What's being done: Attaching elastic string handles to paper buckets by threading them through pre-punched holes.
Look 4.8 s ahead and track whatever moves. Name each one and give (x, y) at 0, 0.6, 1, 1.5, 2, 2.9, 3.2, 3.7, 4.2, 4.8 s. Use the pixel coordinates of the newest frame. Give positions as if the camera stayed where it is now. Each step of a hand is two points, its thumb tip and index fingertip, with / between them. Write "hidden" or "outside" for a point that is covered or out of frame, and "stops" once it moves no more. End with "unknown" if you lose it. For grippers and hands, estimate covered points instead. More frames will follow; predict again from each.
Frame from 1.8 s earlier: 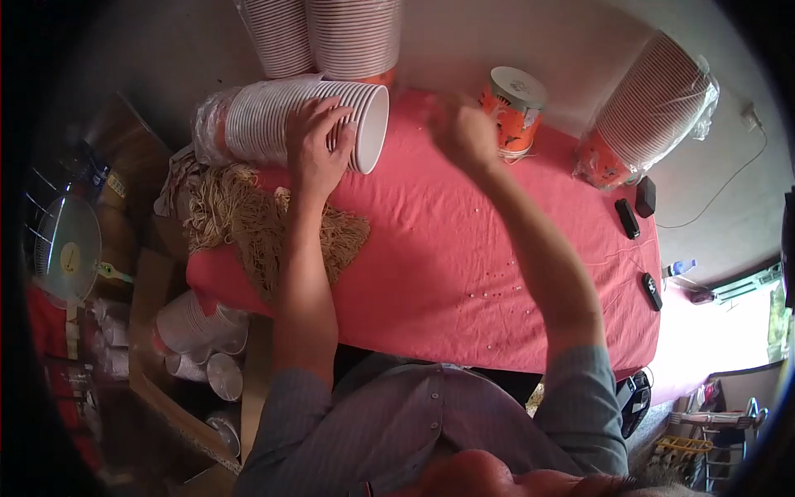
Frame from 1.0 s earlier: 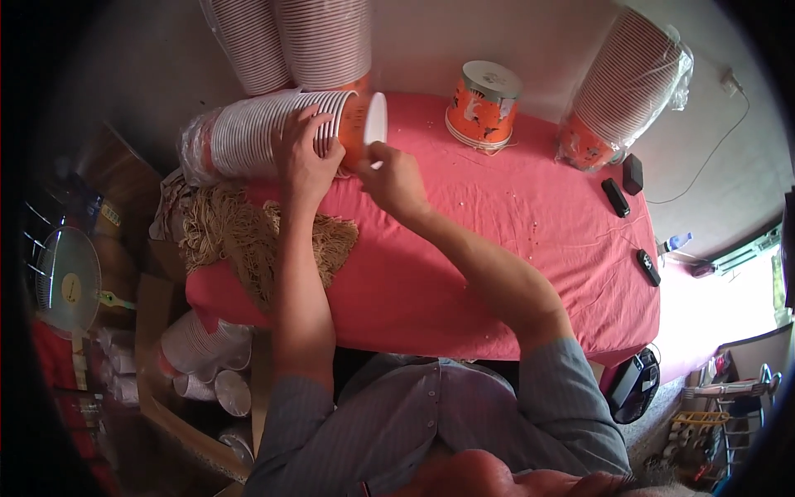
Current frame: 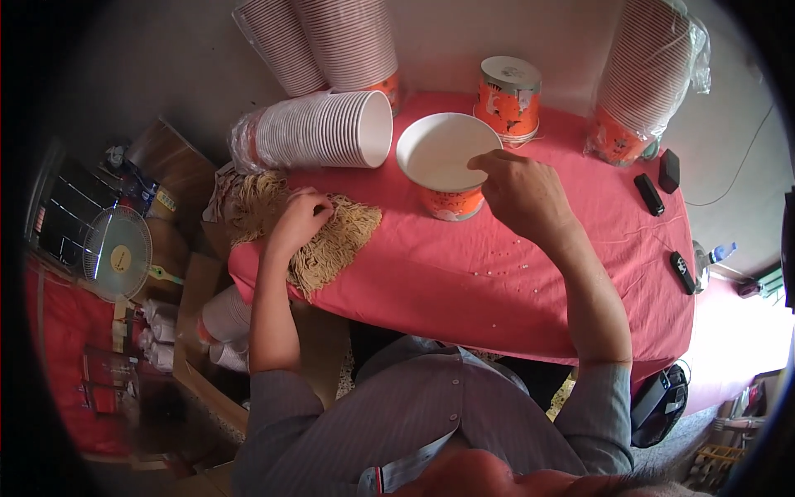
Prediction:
orange Halloween paper bucket: (448, 166) (451, 167) (459, 161) (459, 161) (459, 161) (459, 161) (459, 161) (468, 163) (466, 149) (455, 142)
tan elastic string: hidden hidden (348, 184) (411, 200) (424, 202) (496, 192) (565, 213) (548, 219) (535, 218) (544, 241)
left hand: (331, 212)/(330, 206) (335, 208)/(334, 202) (348, 190)/(349, 189) (416, 203)/(422, 204) (430, 198)/(433, 200) (462, 232)/(459, 214) (466, 239)/(464, 218) (453, 205)/(458, 176) (444, 161)/(443, 152) (454, 173)/(449, 160)
right hand: (496, 176)/(480, 164) (489, 196)/(480, 187) (476, 191)/(471, 181) (427, 195)/(416, 200) (437, 185)/(425, 189) (510, 132)/(495, 136) (577, 105)/(568, 108) (543, 117)/(535, 115) (494, 144)/(495, 139) (485, 157)/(488, 151)

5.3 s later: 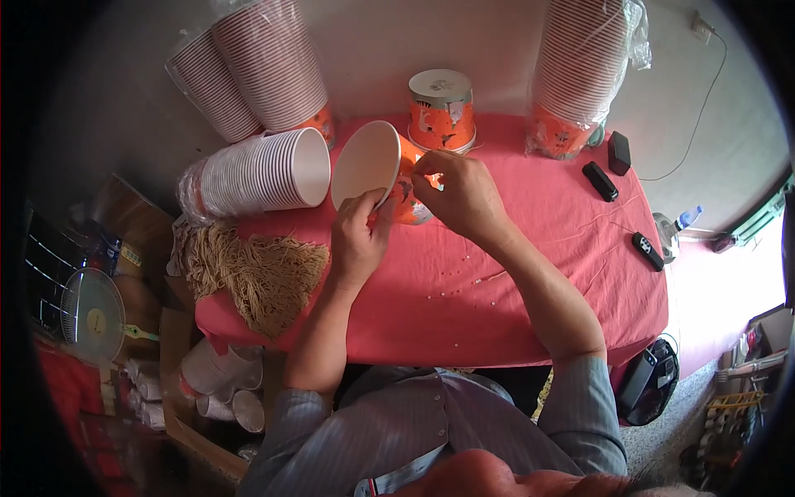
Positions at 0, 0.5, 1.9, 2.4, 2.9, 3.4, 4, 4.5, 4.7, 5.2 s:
orange Halloween paper bucket: (381, 173) (374, 175) (391, 193) stops
tan elastic string: (489, 257) (482, 254) (443, 184) (447, 205) (442, 206) (435, 209) (442, 203) (454, 197) stops
left hand: (394, 203)/(387, 191) (398, 205)/(394, 192) (360, 146)/(363, 149) (400, 156)/(404, 144) (405, 213)/(400, 199) (388, 202)/(389, 196) (419, 174)/(414, 176) (421, 165)/(417, 163) (426, 168)/(420, 168) (413, 171)/(415, 166)
right hand: (419, 181)/(422, 173) (417, 180)/(419, 172) (427, 183)/(425, 168) (413, 167)/(411, 166) (427, 175)/(427, 174) (419, 188)/(413, 183) (433, 165)/(427, 144) (451, 168)/(449, 144) (441, 167)/(438, 155) (444, 168)/(443, 157)

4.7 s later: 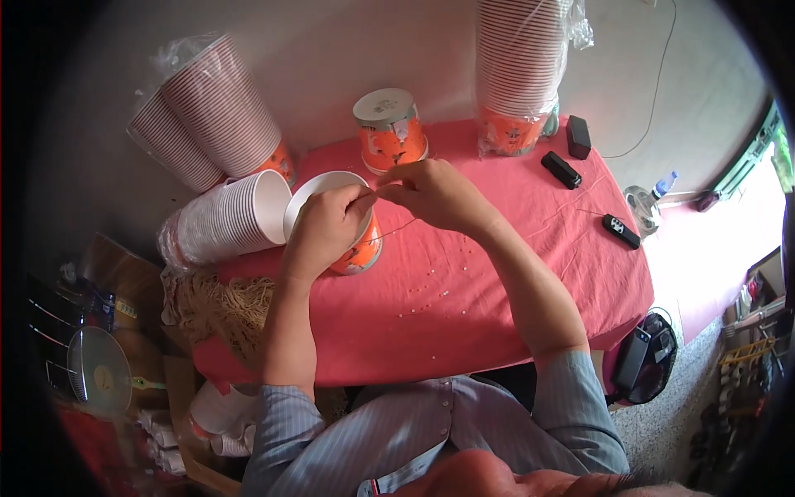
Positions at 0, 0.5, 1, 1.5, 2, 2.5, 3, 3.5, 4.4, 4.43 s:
tan elastic string: (405, 225) (405, 224) (414, 218) (399, 203) (395, 204) (383, 199) (386, 205) (383, 217) (379, 210) (379, 209)
left hand: (373, 197)/(369, 196) (363, 202)/(365, 195) (346, 187)/(345, 189) (389, 230)/(387, 233) (373, 214)/(376, 218) (363, 200)/(372, 204) (367, 198)/(370, 207) (377, 201)/(382, 215) (366, 199)/(375, 208) (366, 198)/(374, 207)
right hand: (388, 194)/(385, 181) (391, 193)/(390, 182) (418, 190)/(423, 188) (403, 148)/(397, 151) (422, 151)/(425, 144) (401, 192)/(399, 187) (413, 172)/(415, 167) (383, 212)/(378, 205) (387, 187)/(383, 184) (386, 190)/(381, 188)

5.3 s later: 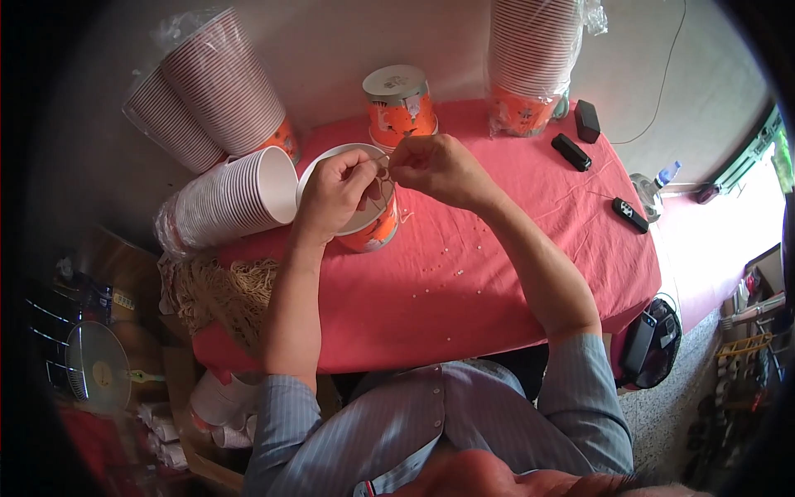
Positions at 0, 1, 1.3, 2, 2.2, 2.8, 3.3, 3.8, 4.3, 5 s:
left hand: (374, 163)/(379, 180) (374, 180)/(375, 190) (378, 189)/(383, 193) (384, 182)/(387, 187) (382, 179)/(386, 183) (383, 181)/(388, 185) (381, 179)/(388, 182) (379, 173)/(386, 178) stops
right hand: (397, 173)/(395, 170) (405, 168)/(401, 159) (402, 174)/(397, 169) (403, 174)/(398, 169) (411, 166)/(403, 159) (402, 174)/(397, 168) (401, 179)/(397, 173) (400, 182)/(395, 176) (400, 184)/(393, 171) (397, 184)/(398, 187)

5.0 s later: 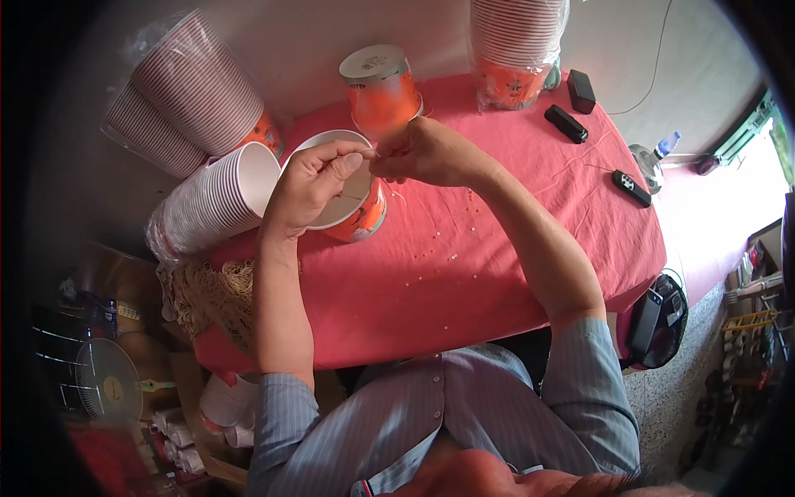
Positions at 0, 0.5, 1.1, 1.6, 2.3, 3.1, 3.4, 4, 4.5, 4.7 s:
orange Halloween paper bucket: (347, 194) (347, 194) (342, 184) (342, 178) (335, 167) stops
tan elastic string: (376, 169) (379, 166) (384, 148) (388, 149) (395, 135) (415, 140) (421, 112) (426, 104) (422, 108) (420, 118)
left hand: (357, 159)/(370, 159) (350, 154)/(365, 155) (344, 152)/(347, 160) (336, 147)/(338, 158) (364, 150)/(365, 140) (393, 163)/(392, 160) (395, 168)/(391, 164) (393, 168)/(390, 158) (395, 168)/(394, 161) (396, 168)/(395, 163)
right hand: (379, 169)/(380, 172) (389, 168)/(385, 168) (402, 150)/(399, 145) (410, 150)/(413, 147) (399, 127)/(390, 124) (410, 98)/(397, 93) (481, 53)/(456, 41) (512, 57)/(461, 20) (495, 51)/(447, 32) (493, 53)/(444, 38)

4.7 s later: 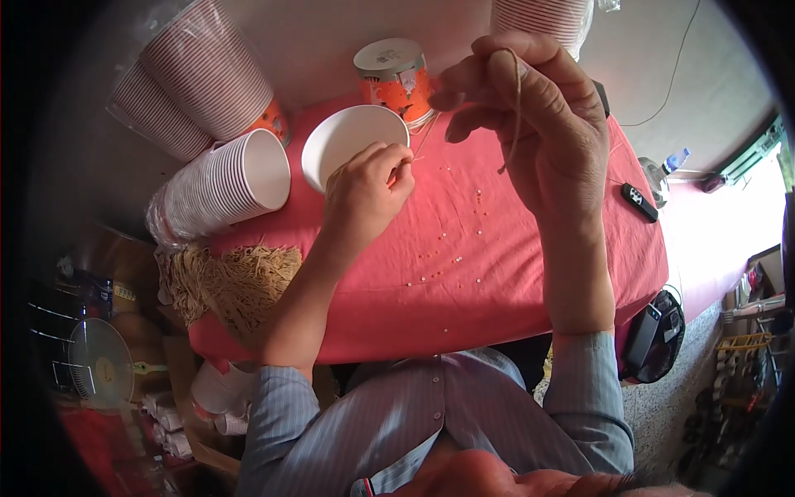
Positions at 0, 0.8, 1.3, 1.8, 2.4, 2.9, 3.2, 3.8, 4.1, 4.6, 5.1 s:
orange Halloween paper bucket: (356, 155) (356, 155) (356, 155) (356, 155) (365, 181) (387, 186) (394, 197) (380, 211) (385, 212) (389, 204) (391, 213)
tan elastic string: (437, 117) (466, 119) (508, 121) (506, 150) (361, 145) (453, 216) (388, 125) (383, 133) (383, 133) (382, 132) (382, 150)
left hand: (407, 166)/(406, 160) (403, 162)/(397, 161) (400, 166)/(399, 158) (303, 132)/(302, 123) (329, 172)/(332, 179) (344, 185)/(341, 182) (379, 210)/(375, 182) (385, 220)/(387, 194) (394, 229)/(402, 203) (398, 233)/(406, 211) (426, 278)/(434, 263)
right hand: (523, 57)/(473, 37) (643, 75)/(597, 30) (655, 71)/(621, 27) (585, 48)/(545, 19) (373, 156)/(374, 149) (403, 133)/(403, 127) (395, 142)/(390, 140) (383, 154)/(375, 164) (383, 156)/(375, 166) (387, 164)/(378, 165) (382, 181)/(366, 177)

